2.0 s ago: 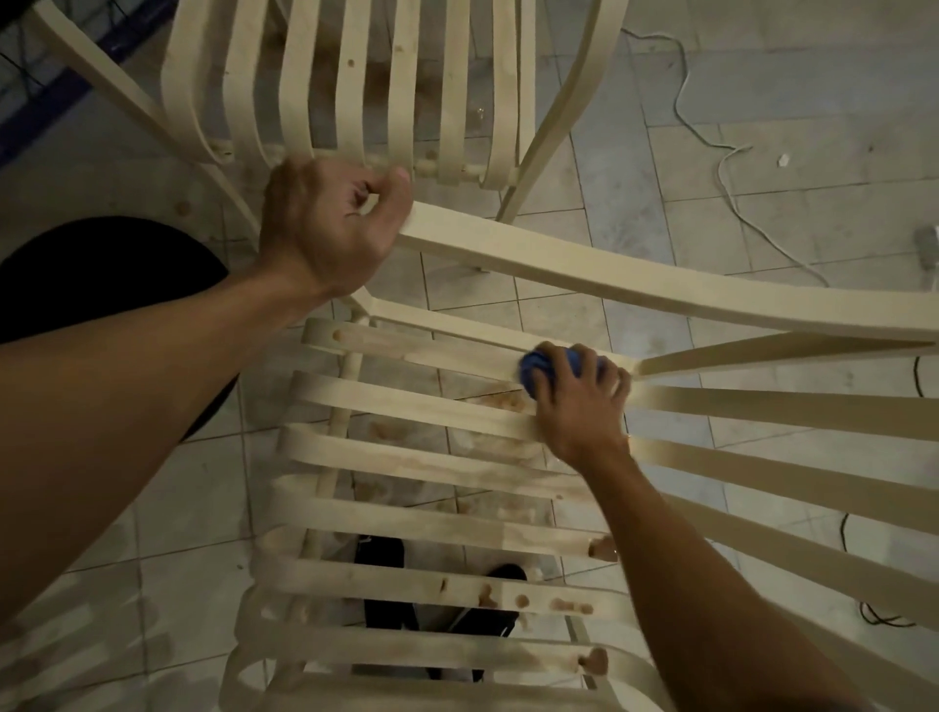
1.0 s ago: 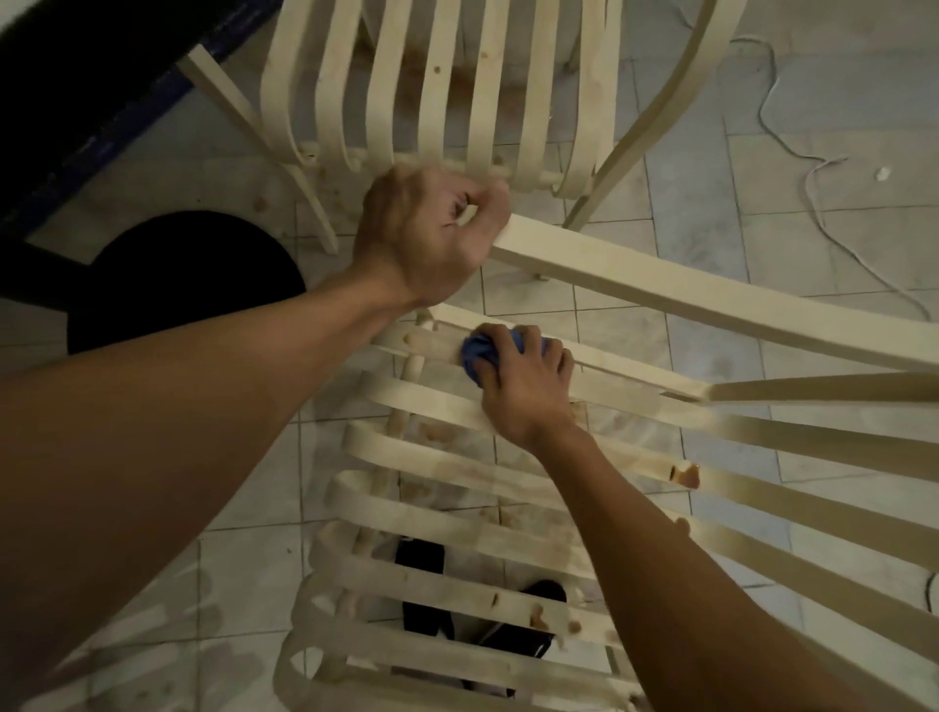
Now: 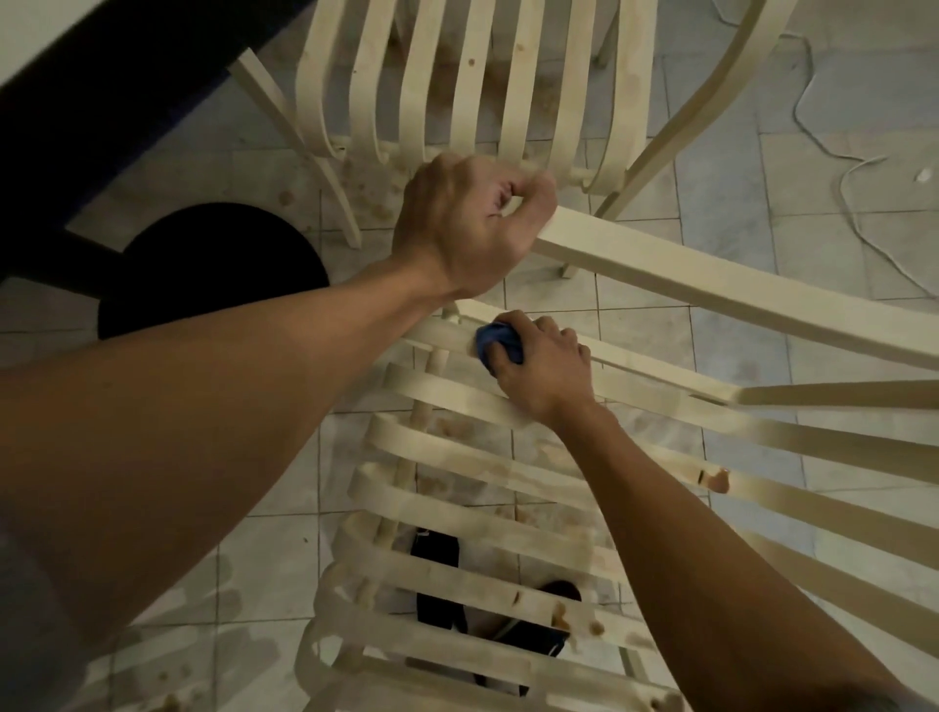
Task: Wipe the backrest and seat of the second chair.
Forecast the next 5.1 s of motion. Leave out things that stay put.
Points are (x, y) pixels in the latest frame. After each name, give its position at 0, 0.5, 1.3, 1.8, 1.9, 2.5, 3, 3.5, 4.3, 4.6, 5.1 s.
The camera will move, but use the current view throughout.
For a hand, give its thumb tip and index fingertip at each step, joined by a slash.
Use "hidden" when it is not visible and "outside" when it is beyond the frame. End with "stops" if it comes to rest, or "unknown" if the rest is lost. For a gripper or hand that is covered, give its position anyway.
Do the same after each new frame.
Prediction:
blue cleaning cloth: (499, 345) (451, 331) (435, 326) (699, 404) (699, 402) (432, 318) (660, 395) (735, 405) (731, 463) (696, 458) (705, 463)
left hand: (541, 166)/(499, 232) (537, 162)/(501, 234) (539, 159)/(498, 231) (539, 159)/(512, 231) (533, 163)/(508, 236) (536, 163)/(515, 227) (542, 163)/(516, 233) (603, 186)/(558, 238) (780, 257)/(635, 281) (800, 261)/(642, 280) (802, 258)/(636, 286)
right hand: (492, 341)/(496, 322) (448, 332)/(455, 312) (432, 330)/(441, 311) (700, 404)/(704, 386) (701, 398)/(703, 388) (427, 335)/(438, 310) (665, 393)/(665, 375) (737, 412)/(734, 373) (751, 492)/(744, 453) (702, 471)/(692, 437) (719, 487)/(718, 441)

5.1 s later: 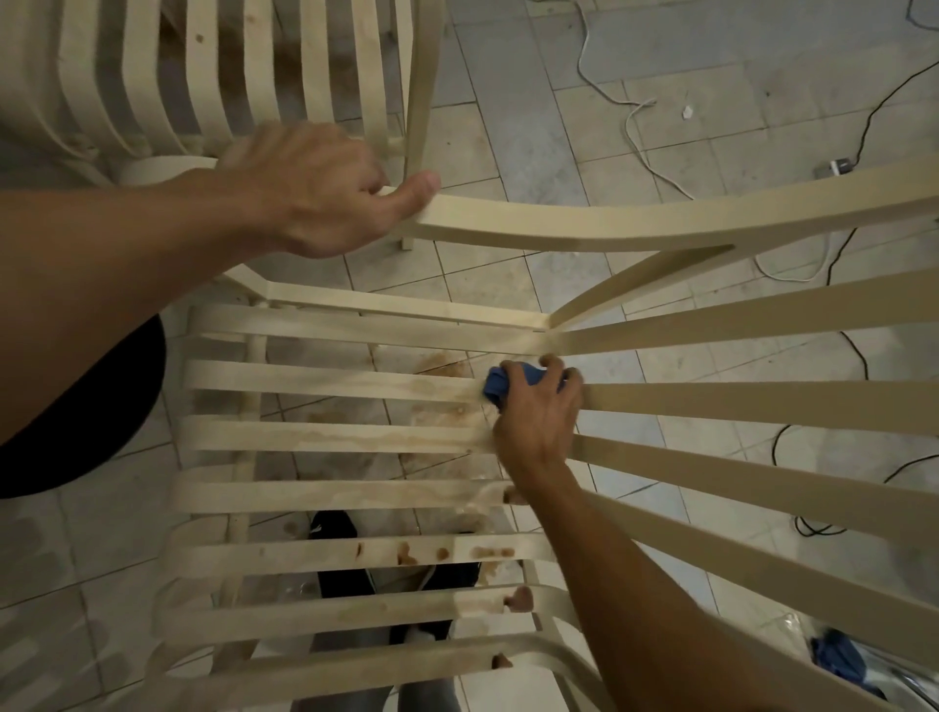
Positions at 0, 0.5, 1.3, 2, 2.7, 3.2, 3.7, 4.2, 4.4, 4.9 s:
blue cleaning cloth: (508, 383) (436, 378) (442, 381) (390, 382) (392, 374) (505, 387) (345, 377) (502, 389) (430, 380) (347, 381)
left hand: (441, 173)/(347, 227) (442, 172)/(357, 227) (440, 173)/(357, 226) (438, 175)/(347, 224) (440, 173)/(345, 225) (437, 175)/(352, 228) (435, 170)/(353, 223) (434, 165)/(371, 219) (433, 167)/(373, 217) (432, 169)/(363, 221)
right hand: (521, 400)/(515, 361) (452, 403)/(444, 356) (455, 397)/(448, 351) (403, 403)/(382, 370) (401, 407)/(383, 360) (515, 410)/(506, 364) (356, 402)/(346, 354) (510, 406)/(519, 365) (437, 401)/(440, 356) (362, 402)/(361, 356)

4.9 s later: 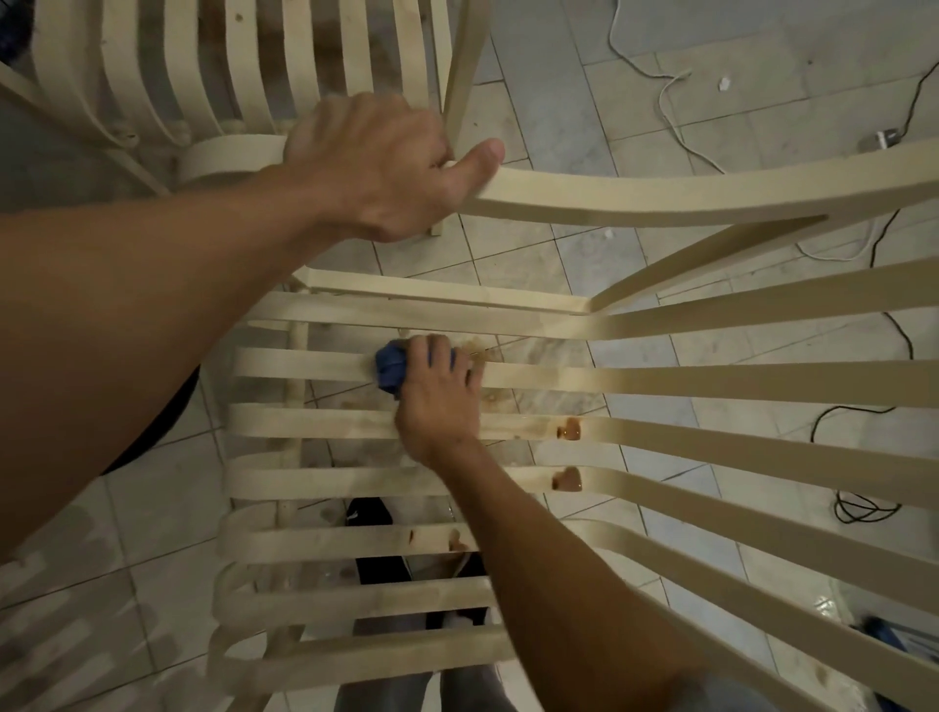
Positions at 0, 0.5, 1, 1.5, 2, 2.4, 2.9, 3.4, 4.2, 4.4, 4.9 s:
blue cleaning cloth: (396, 367) (539, 368) (422, 352) (267, 351) (409, 357) (276, 363) (551, 372) (317, 357) (491, 372) (539, 372) (568, 382)
left hand: (507, 140)/(422, 200) (498, 133)/(429, 192) (273, 119)/(301, 170) (252, 110)/(251, 174) (257, 111)/(253, 171) (251, 110)/(248, 171) (249, 109)/(261, 169) (254, 113)/(268, 173) (252, 114)/(267, 173) (232, 123)/(249, 157) (395, 332)/(395, 286)
right hand: (411, 388)/(410, 341) (540, 385)/(549, 350) (425, 356)/(413, 321) (264, 390)/(255, 338) (406, 381)/(408, 348) (287, 387)/(282, 347) (549, 382)/(562, 354) (312, 388)/(315, 340) (492, 382)/(491, 352) (541, 389)/(540, 356) (564, 389)/(558, 349)

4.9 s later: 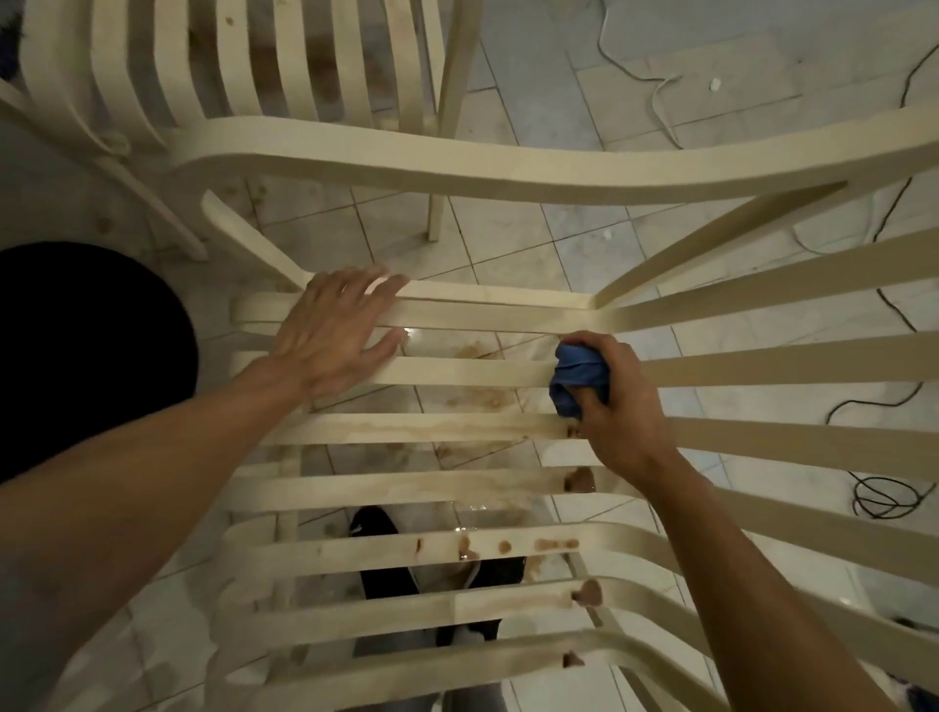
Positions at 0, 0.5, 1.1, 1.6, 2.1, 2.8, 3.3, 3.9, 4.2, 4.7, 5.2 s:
blue cleaning cloth: (580, 377) (599, 422) (563, 423) (542, 421) (571, 421) (564, 418) (548, 422) (421, 418) (503, 424) (490, 421) (540, 425)
left hand: (398, 331)/(396, 285) (387, 330)/(377, 301) (362, 333)/(359, 301) (365, 334)/(355, 299) stops
right hand: (575, 385)/(568, 343) (594, 451)/(591, 400) (564, 449)/(561, 390) (559, 456)/(541, 390) (591, 450)/(574, 392) (576, 447)/(571, 392) (570, 446)/(555, 390) (440, 448)/(437, 395) (523, 446)/(499, 392) (515, 460)/(483, 398) (560, 454)/(529, 401)

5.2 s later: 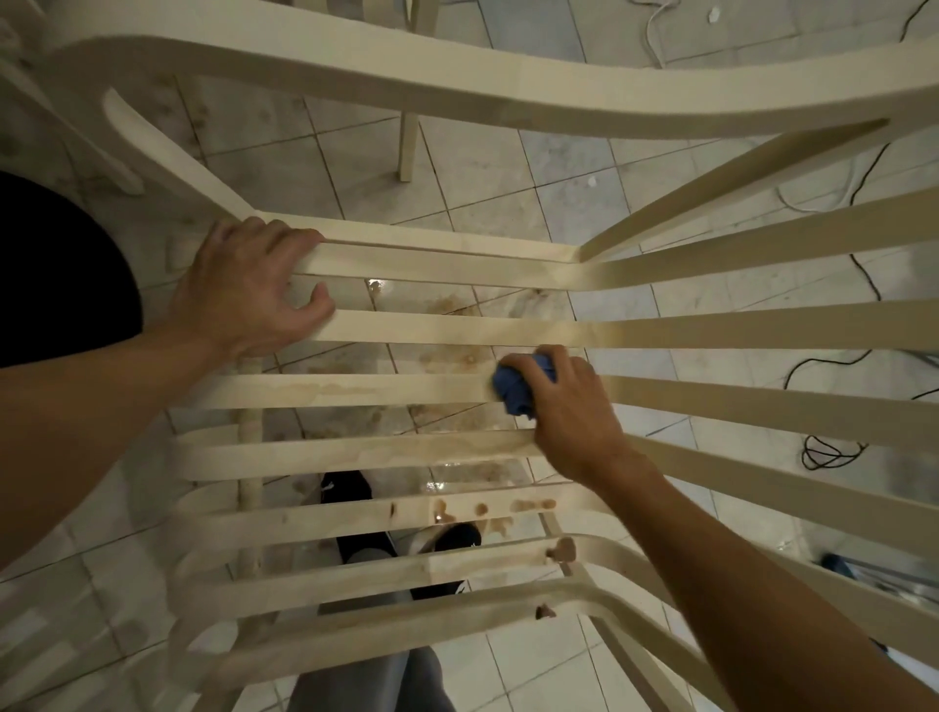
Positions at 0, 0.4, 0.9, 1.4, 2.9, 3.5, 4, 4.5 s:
blue cleaning cloth: (518, 385) (406, 383) (515, 383) (363, 383) (272, 379) (319, 377) (216, 383) (213, 377)
left hand: (322, 283)/(307, 239) (323, 283)/(309, 239) (322, 283)/(309, 239) (323, 284)/(311, 239) (232, 286)/(224, 225) (224, 277)/(207, 217) (186, 352)/(212, 360) (150, 347)/(218, 353)
right hand: (538, 414)/(507, 359) (425, 418)/(401, 358) (533, 412)/(503, 360) (382, 417)/(354, 356) (284, 401)/(271, 348) (325, 397)/(319, 347) (225, 390)/(212, 349) (229, 405)/(218, 347)

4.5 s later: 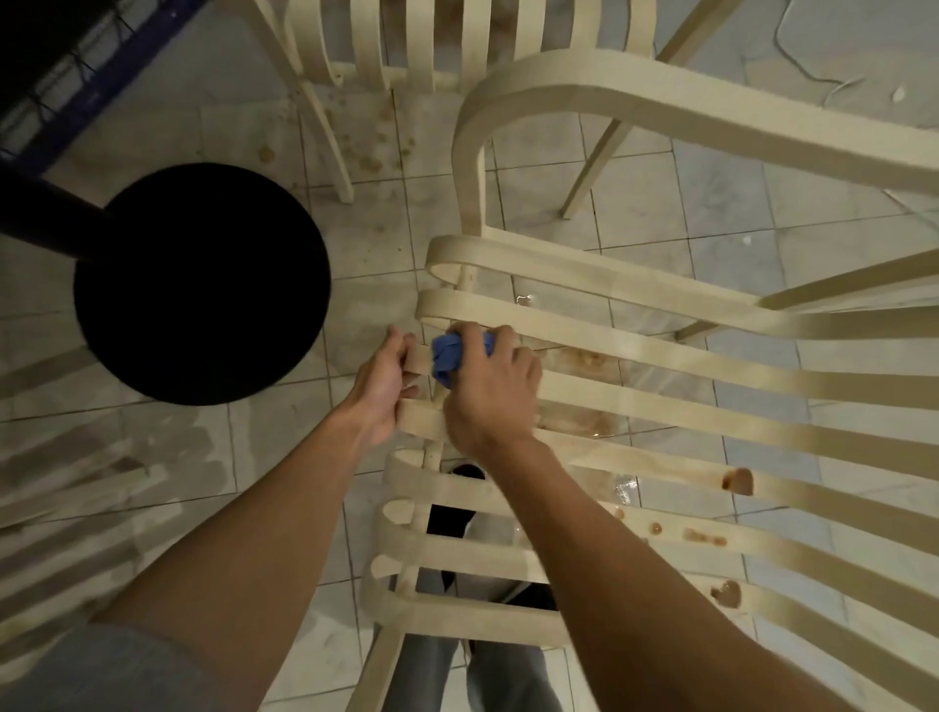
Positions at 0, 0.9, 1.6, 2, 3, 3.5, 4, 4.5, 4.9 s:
blue cleaning cloth: (453, 355) (435, 351) (707, 409) (737, 415) (733, 471) (694, 462) (680, 450) (709, 453) (654, 459)
left hand: (396, 323)/(433, 339) (383, 313)/(442, 339) (392, 316)/(420, 337) (513, 323)/(497, 284) (581, 354)/(569, 295) stops
right hand: (462, 381)/(461, 331) (436, 382)/(444, 332) (710, 428)/(709, 387) (754, 440)/(736, 390) (747, 485)/(727, 450) (714, 489)/(704, 436) (685, 489)/(685, 445) (728, 479)/(717, 449) (673, 488)/(655, 431)

